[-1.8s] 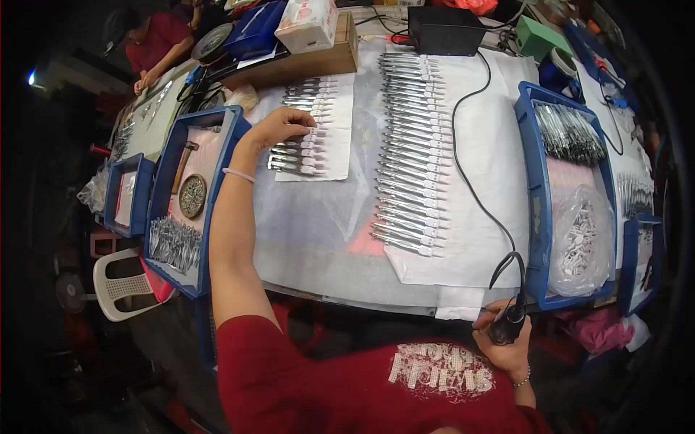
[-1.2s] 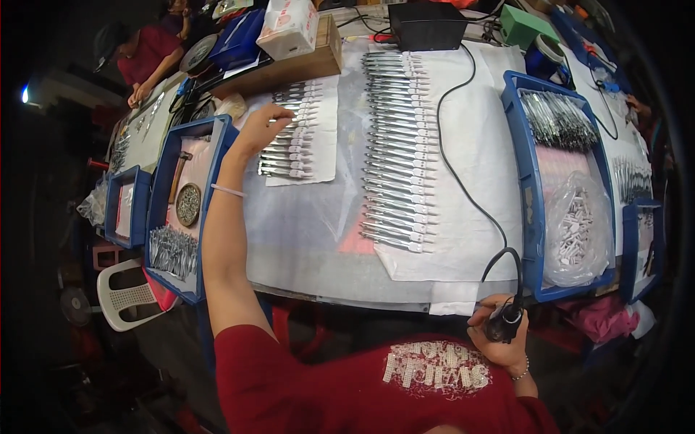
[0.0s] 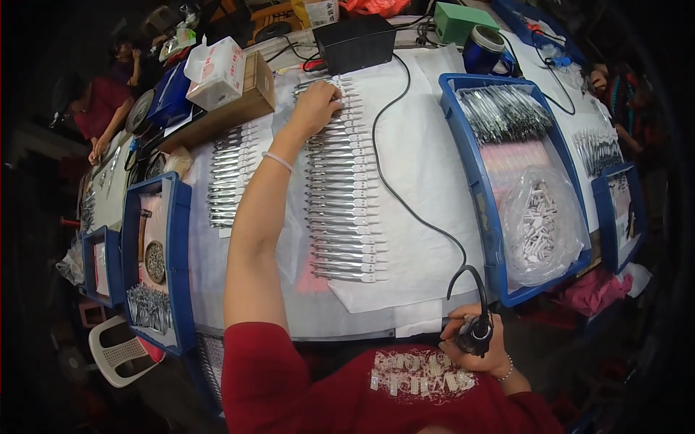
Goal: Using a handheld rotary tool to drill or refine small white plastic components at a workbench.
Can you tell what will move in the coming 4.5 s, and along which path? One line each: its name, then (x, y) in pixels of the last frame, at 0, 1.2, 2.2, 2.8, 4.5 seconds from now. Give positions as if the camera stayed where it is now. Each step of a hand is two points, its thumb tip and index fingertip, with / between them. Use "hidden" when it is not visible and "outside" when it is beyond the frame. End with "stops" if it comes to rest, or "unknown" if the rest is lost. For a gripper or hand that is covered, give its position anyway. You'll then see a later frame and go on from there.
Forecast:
black and blue corded rotary tool: (475, 334) (475, 357) (456, 340) (454, 335) (439, 382)
metal compass with white cap: (325, 101) (397, 354) (414, 350) (417, 345) (426, 342)
left hand: (340, 105)/(337, 98) (402, 345)/(417, 342) (410, 327)/(431, 339) (414, 334)/(432, 342) (431, 339)/(443, 341)
right hand: (439, 346)/(453, 318) (441, 366)/(451, 340) (430, 354)/(437, 330) (429, 352)/(435, 330) (414, 403)/(434, 385)

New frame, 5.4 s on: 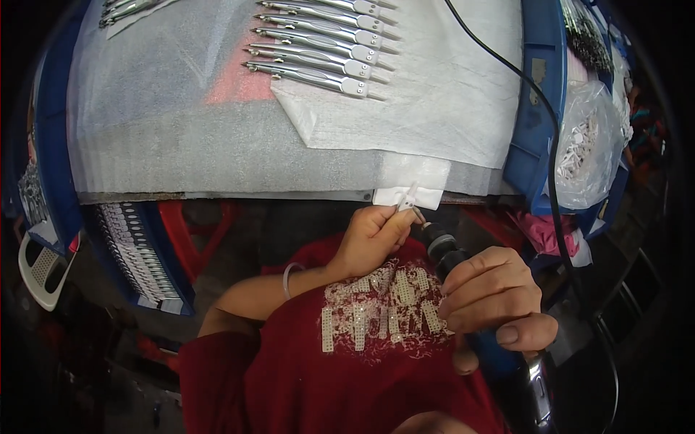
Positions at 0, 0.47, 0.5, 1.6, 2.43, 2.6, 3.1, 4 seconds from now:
black and blue corded rotary tool: (495, 336) (495, 332) (495, 331) (490, 335) (476, 329) (474, 333) (496, 333) (533, 288)
metal compass with white cap: (397, 216) (397, 216) (397, 216) (397, 215) (395, 215) (395, 215) (396, 214) (384, 210)
left hand: (410, 214)/(419, 227) (409, 213)/(419, 225) (409, 213)/(419, 225) (411, 212)/(417, 229) (407, 214)/(412, 231) (407, 212)/(411, 231) (409, 212)/(417, 228) (396, 198)/(408, 207)
right hand: (447, 370)/(506, 332) (440, 354)/(497, 323) (442, 353)/(498, 322) (439, 360)/(493, 324) (424, 362)/(474, 327) (421, 354)/(460, 326) (449, 361)/(504, 320) (503, 308)/(553, 253)

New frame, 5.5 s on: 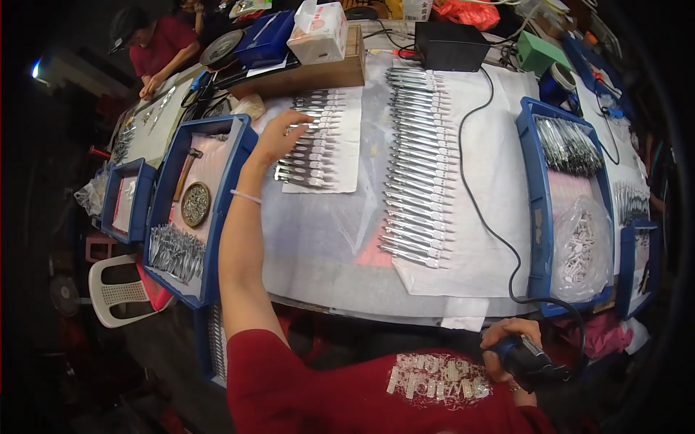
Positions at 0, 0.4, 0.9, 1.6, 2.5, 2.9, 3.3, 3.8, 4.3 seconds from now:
black and blue corded rotary tool: (521, 358) (529, 376) (535, 395) (542, 361) (539, 349) (520, 359) (495, 339) (485, 336) (491, 340)
metal compass with white cap: hidden hidden hidden hidden (414, 85) (429, 65) (424, 314) (441, 350) (443, 346)
left hand: (308, 130)/(313, 124) outside outside (415, 125)/(420, 118) (425, 94)/(424, 87) (436, 71)/(438, 60) (433, 316)/(439, 291) (445, 338)/(455, 348) (445, 323)/(458, 342)
right hand: (482, 353)/(507, 326) (481, 384)/(506, 350) (495, 387)/(523, 364) (502, 354)/(528, 328) (501, 351)/(526, 320) (487, 362)/(507, 333) (472, 351)/(486, 330) (466, 348)/(479, 328) (469, 349)/(479, 330)

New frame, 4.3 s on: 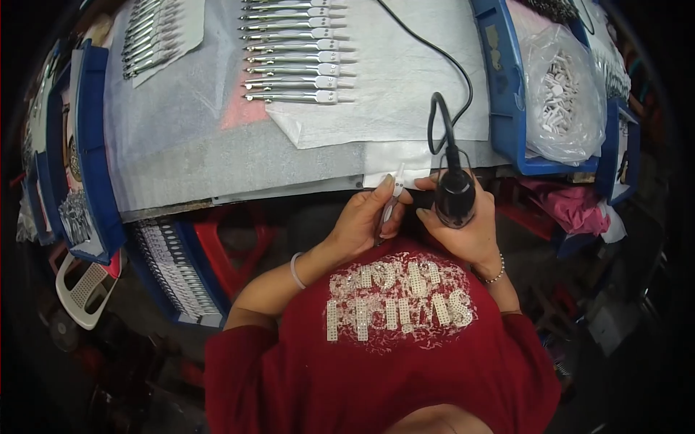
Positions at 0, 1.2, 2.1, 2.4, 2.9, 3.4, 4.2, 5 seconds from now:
black and blue corded rotary tool: (454, 197) (521, 256) (461, 278) (450, 280) (455, 288) (476, 289) (467, 284) (466, 287)
metal compass with white cap: (388, 208) (400, 201) (403, 204) stops
left hand: (383, 177)/(408, 200) (408, 197)/(423, 206) (411, 200)/(426, 207) (412, 203)/(427, 209) (417, 207)/(421, 227) (414, 202)/(428, 212) stops
right hand: (424, 212)/(433, 183) (512, 304)/(538, 219) (418, 325)/(454, 276) (405, 317)/(450, 276) (408, 324)/(452, 281) (429, 322)/(476, 280) (418, 317)/(468, 274) (418, 324)/(465, 275)

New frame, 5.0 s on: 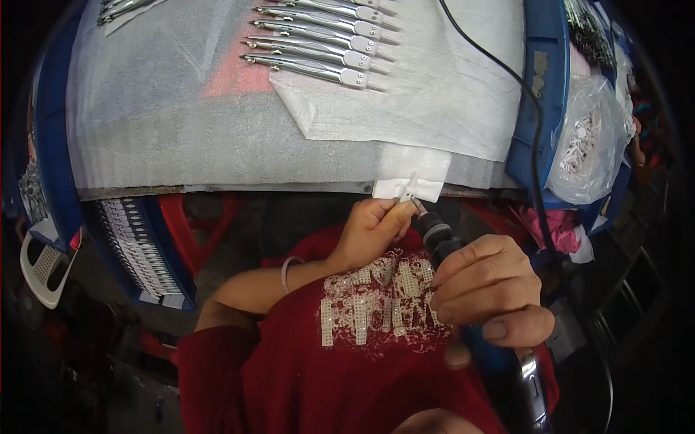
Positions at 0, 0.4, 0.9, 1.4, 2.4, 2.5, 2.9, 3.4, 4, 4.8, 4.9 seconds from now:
black and blue corded rotary tool: (489, 329) (485, 324) (484, 325) (492, 324) (492, 322) (494, 321) (495, 321) (490, 322) (475, 190) (487, 215) (488, 215)
right hand: (434, 357)/(493, 321) (428, 353)/(477, 329) (430, 355)/(479, 320) (443, 355)/(497, 313) (445, 359)/(496, 317) (443, 356)/(494, 319) (446, 354)/(493, 322) (442, 358)/(494, 314) (432, 202)/(451, 173) (439, 219)/(466, 198) (439, 219)/(466, 198)

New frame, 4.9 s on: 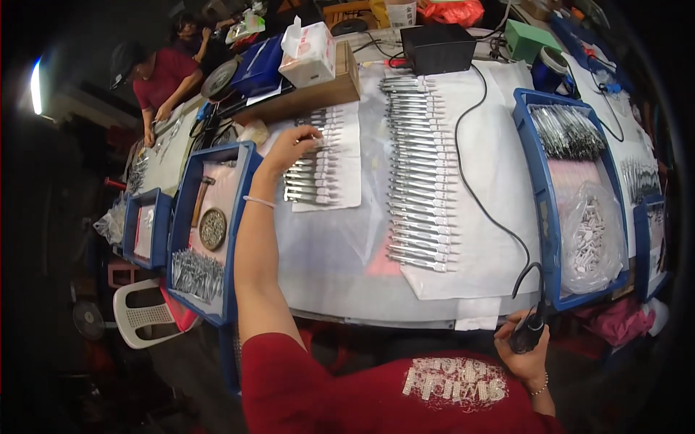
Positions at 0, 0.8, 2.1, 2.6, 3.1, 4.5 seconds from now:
black and blue corded rotary tool: (528, 331) (523, 332) (532, 361) (522, 334) (520, 326) (516, 335)
left hand: (317, 144)/(320, 140) (359, 381)/(359, 362) outside (448, 339)/(461, 331) (437, 351)/(446, 344) outside
right hand: (495, 341)/(511, 324) (490, 343)/(508, 321) (501, 368)/(521, 347) (501, 348)/(515, 326) (499, 340)/(510, 318) (495, 347)/(512, 317)

